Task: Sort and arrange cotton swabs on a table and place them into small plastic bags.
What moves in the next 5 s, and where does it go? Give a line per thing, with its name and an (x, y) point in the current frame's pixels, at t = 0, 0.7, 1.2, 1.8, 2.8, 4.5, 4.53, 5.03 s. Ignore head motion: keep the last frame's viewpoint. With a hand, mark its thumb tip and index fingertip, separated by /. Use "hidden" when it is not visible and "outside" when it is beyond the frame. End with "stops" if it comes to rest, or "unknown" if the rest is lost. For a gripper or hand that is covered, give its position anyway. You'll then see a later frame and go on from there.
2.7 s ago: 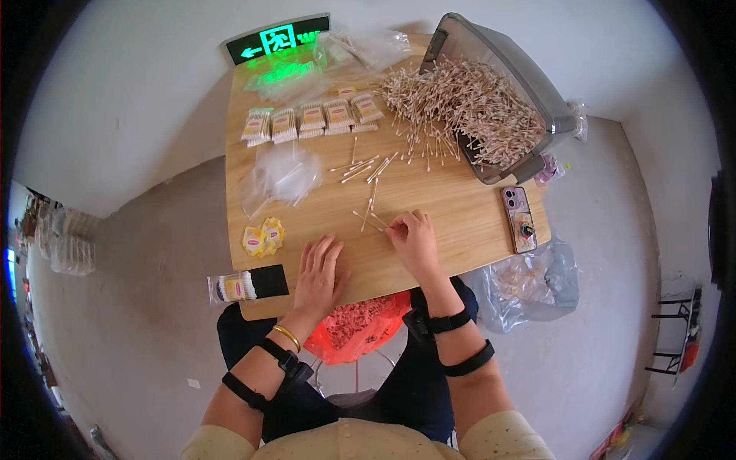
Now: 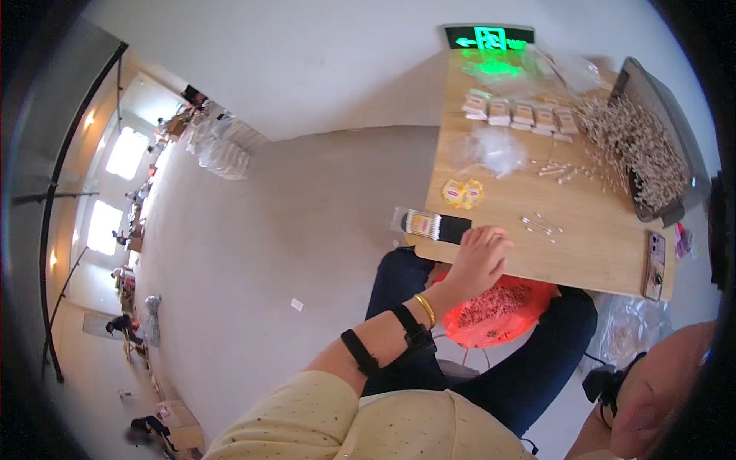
wooden cotton swab: (568, 176) (568, 176) (568, 176) (565, 181) (557, 208) hidden hidden hidden
wooden cotton swab: hidden hidden hidden hidden (551, 177) (551, 177) (550, 177) (552, 222)
left hand: (503, 261)/(511, 246) (527, 261)/(531, 220) (533, 261)/(539, 223) (537, 260)/(541, 223) stops

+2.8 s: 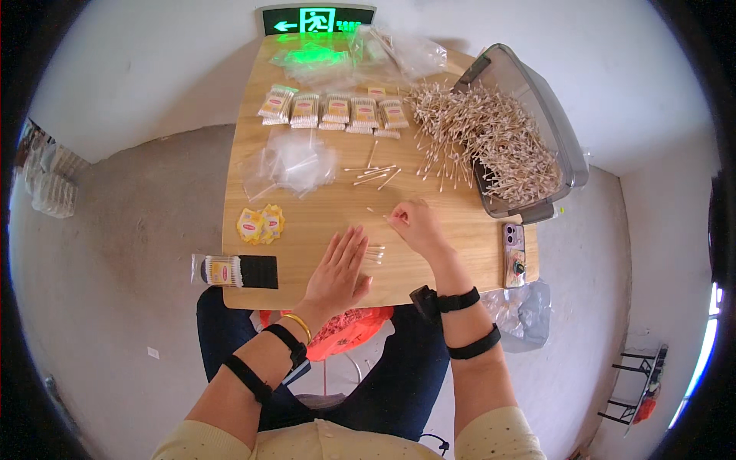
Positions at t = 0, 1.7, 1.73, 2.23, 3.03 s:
wooden cotton swab: (371, 178) (370, 182) (370, 182) (377, 235) hidden
wooden cotton swab: (359, 169) (359, 169) (359, 169) (366, 170) (356, 202)
right hand: (388, 219)/(393, 217) (375, 186)/(377, 182) (375, 184)/(379, 181) (387, 170)/(391, 168) (368, 207)/(373, 202)

